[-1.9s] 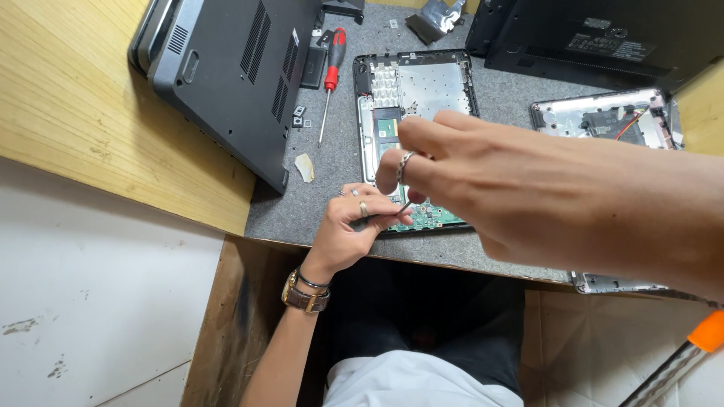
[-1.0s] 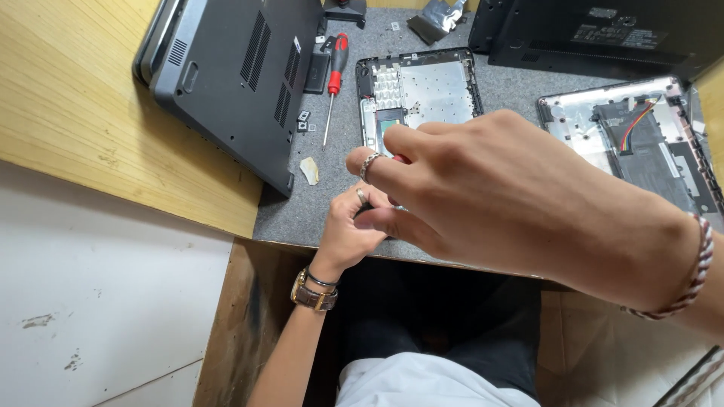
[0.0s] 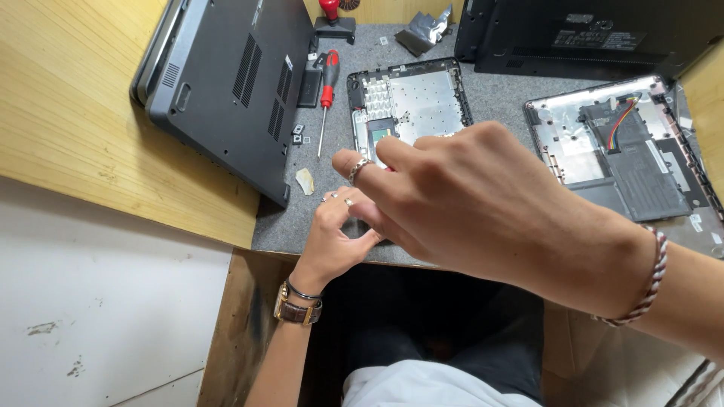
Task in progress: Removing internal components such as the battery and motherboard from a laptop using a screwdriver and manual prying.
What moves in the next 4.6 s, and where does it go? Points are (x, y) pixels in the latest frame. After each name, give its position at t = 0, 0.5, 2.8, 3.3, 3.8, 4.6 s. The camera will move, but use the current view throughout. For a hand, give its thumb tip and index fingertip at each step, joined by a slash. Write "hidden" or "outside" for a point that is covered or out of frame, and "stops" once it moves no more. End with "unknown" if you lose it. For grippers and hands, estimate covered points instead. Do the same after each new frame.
long screwdriver with red and black handle: (406, 176) (420, 181) hidden hidden (585, 178) (590, 141)
left hand: (387, 223)/(376, 216) (391, 232)/(389, 218) (485, 143)/(490, 138) (490, 137)/(499, 142) (363, 136)/(367, 136) (420, 229)/(403, 170)
right hand: (358, 204)/(353, 163) (397, 182)/(397, 147) unknown

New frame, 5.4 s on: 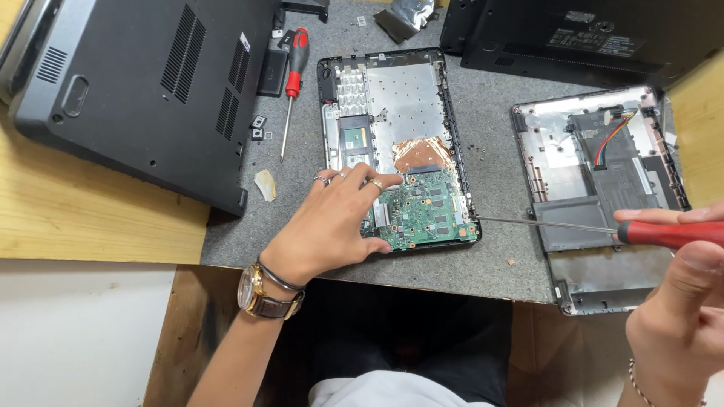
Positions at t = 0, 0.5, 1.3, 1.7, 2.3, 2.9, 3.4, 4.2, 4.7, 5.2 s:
long screwdriver with red and black handle: (618, 232) (597, 236) (521, 226) (513, 225) (395, 179) (442, 203) (442, 199) (413, 224) (427, 210) (445, 209)
left hand: (388, 248)/(398, 179) (376, 212)/(401, 183) (377, 198)/(390, 185) (373, 191)/(389, 185) (404, 220)/(410, 214) (414, 228)/(428, 226) (425, 231)/(429, 226) (424, 239)/(390, 232) (417, 235)/(418, 224) (415, 234)/(421, 226)
right hand: (711, 241)/(674, 231) (689, 242)/(651, 241) (583, 221)/(582, 226) (565, 223)/(569, 218) (397, 195)/(382, 157) (418, 213)/(438, 167) (421, 202)/(478, 214) (396, 268)/(398, 197) (398, 222)/(395, 166) (418, 209)/(419, 166)

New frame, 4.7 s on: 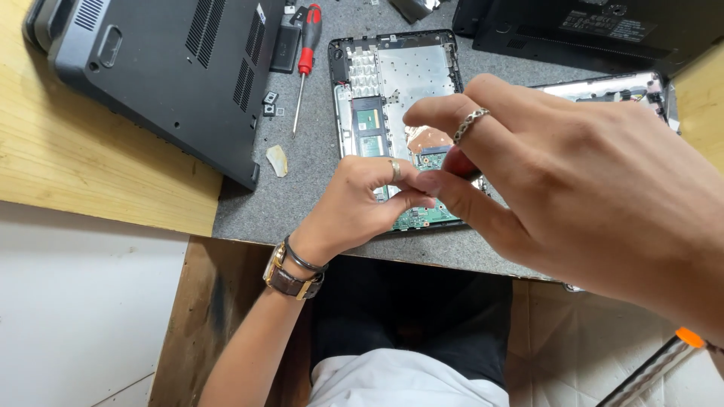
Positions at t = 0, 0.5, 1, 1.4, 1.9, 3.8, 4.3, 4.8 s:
long screwdriver with red and black handle: (457, 167) (473, 168) (462, 169) (461, 171) (462, 170) hidden hidden (683, 272)
left hand: (435, 204)/(436, 193) (431, 204)/(438, 196) (428, 206)/(432, 195) (428, 208)/(419, 199) (435, 208)/(418, 204) (429, 135)/(424, 115) (404, 240)/(418, 171) (428, 231)/(425, 146)
right hand: (428, 179)/(426, 124) (446, 168)/(448, 126) (437, 164)/(441, 127) (428, 173)/(444, 129) (435, 168)/(446, 130) unknown

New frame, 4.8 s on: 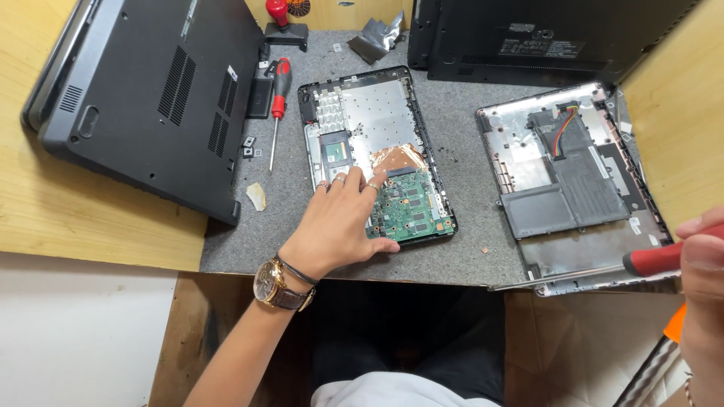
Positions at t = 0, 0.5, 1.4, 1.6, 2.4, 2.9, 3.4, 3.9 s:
long screwdriver with red and black handle: (628, 265) (623, 295) (612, 315) (605, 315) (586, 315) (582, 317) (572, 318) (546, 308)
left hand: (397, 247)/(385, 169) (381, 194)/(372, 198) (381, 192)/(356, 196) (380, 191)/(360, 199) (375, 186)/(361, 196) (377, 186)/(359, 194) (371, 185)/(357, 195) (383, 189)/(373, 198)
right hand: (711, 237)/(685, 245) (668, 264)/(720, 235) (661, 291)/(700, 269) (658, 291)/(690, 268) (632, 289)/(664, 269) (626, 291)/(656, 272) (614, 292)/(641, 270) (583, 280)/(611, 253)

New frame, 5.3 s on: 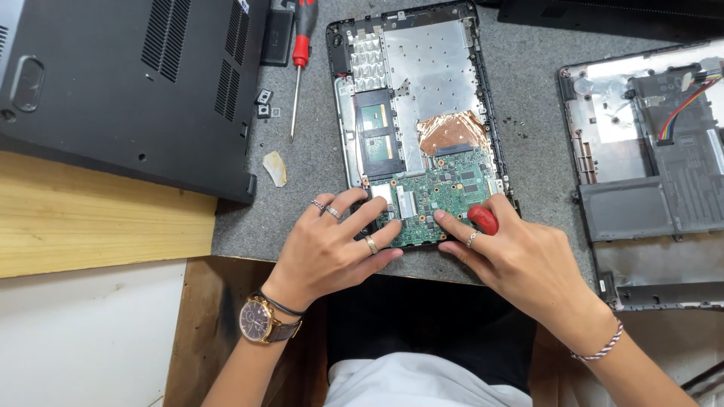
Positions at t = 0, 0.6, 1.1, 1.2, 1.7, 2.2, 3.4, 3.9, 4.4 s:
long screwdriver with red and black handle: (483, 218) (485, 220) (485, 222) (484, 223) (485, 222) (483, 224) (483, 227) (483, 228) (490, 232)
left hand: (403, 249)/(394, 227) (401, 224)/(396, 226) (402, 224)/(395, 223) (398, 221)/(392, 222) (401, 225)/(393, 225) (399, 227)/(392, 226) (402, 228)/(393, 219) (396, 227)/(390, 218) (381, 233)/(386, 224)

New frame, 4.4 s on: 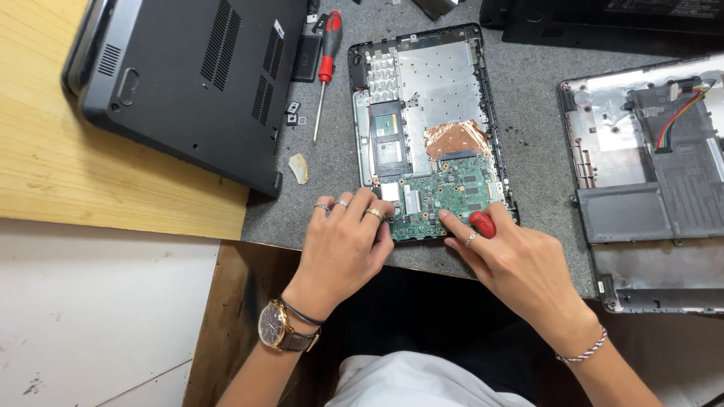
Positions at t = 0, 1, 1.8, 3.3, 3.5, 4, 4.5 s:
long screwdriver with red and black handle: (483, 224) (497, 228) (495, 228) (497, 226) (498, 226) (500, 231) (554, 267)
left hand: (384, 221)/(387, 213) (397, 215)/(393, 216) (386, 217)/(394, 207) (375, 210)/(379, 210) (377, 213)/(379, 218) (380, 227)/(379, 218) (386, 242)/(374, 220)
right hand: (450, 242)/(445, 214) (460, 240)/(456, 216) (462, 239)/(456, 217) (463, 240)/(456, 216) (462, 240)/(456, 218) (466, 244)/(458, 219) (505, 264)/(495, 248)

